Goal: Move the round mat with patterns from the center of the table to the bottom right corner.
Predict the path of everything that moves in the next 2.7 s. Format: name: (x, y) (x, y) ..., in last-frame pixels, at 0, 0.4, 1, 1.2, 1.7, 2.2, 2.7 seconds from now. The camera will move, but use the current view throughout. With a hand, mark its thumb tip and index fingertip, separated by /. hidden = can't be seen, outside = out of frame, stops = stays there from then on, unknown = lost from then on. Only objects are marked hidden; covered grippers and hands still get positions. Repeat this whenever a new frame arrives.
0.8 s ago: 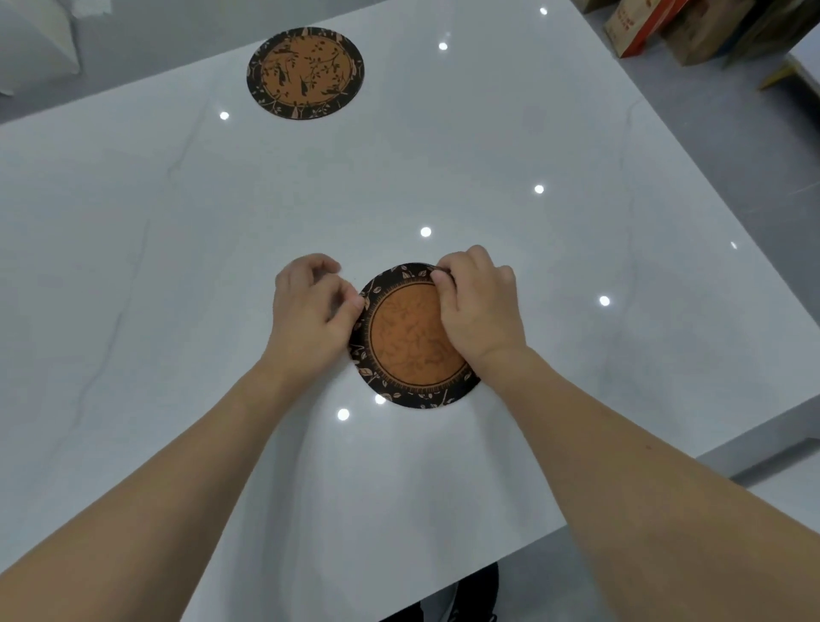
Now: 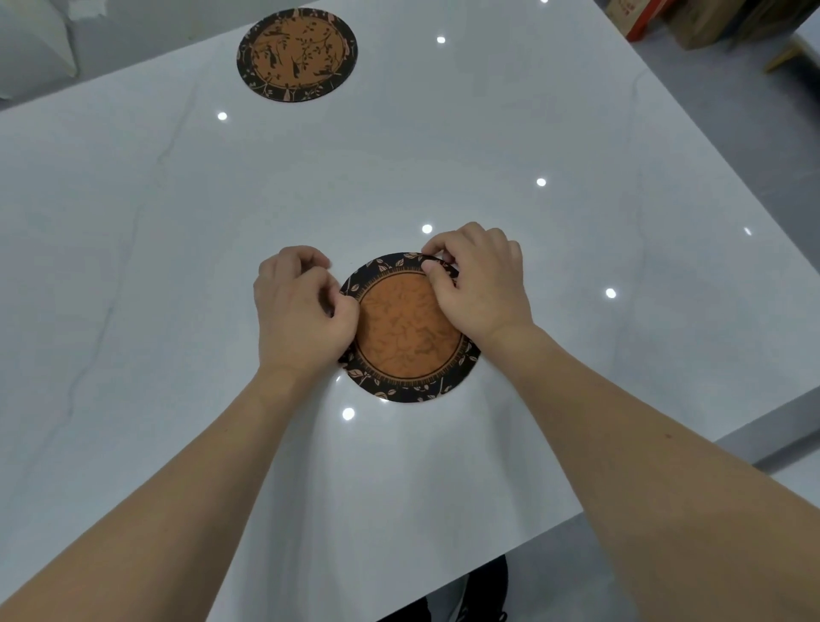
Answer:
round cork mat with black leaf-patterned border: (410, 327) (421, 356) (455, 436) (458, 444) (464, 463) stops
left hand: (338, 298)/(335, 311) (343, 327)/(343, 341) (378, 400)/(373, 414) (382, 409)/(377, 424) (384, 422)/(381, 436) (382, 425)/(381, 436) (382, 426)/(383, 405)
right hand: (428, 259)/(425, 252) (441, 286)/(435, 279) (483, 364)/(476, 354) (488, 372)/(480, 360) (494, 389)/(486, 378) (491, 387)/(487, 383) (490, 385)/(487, 375)

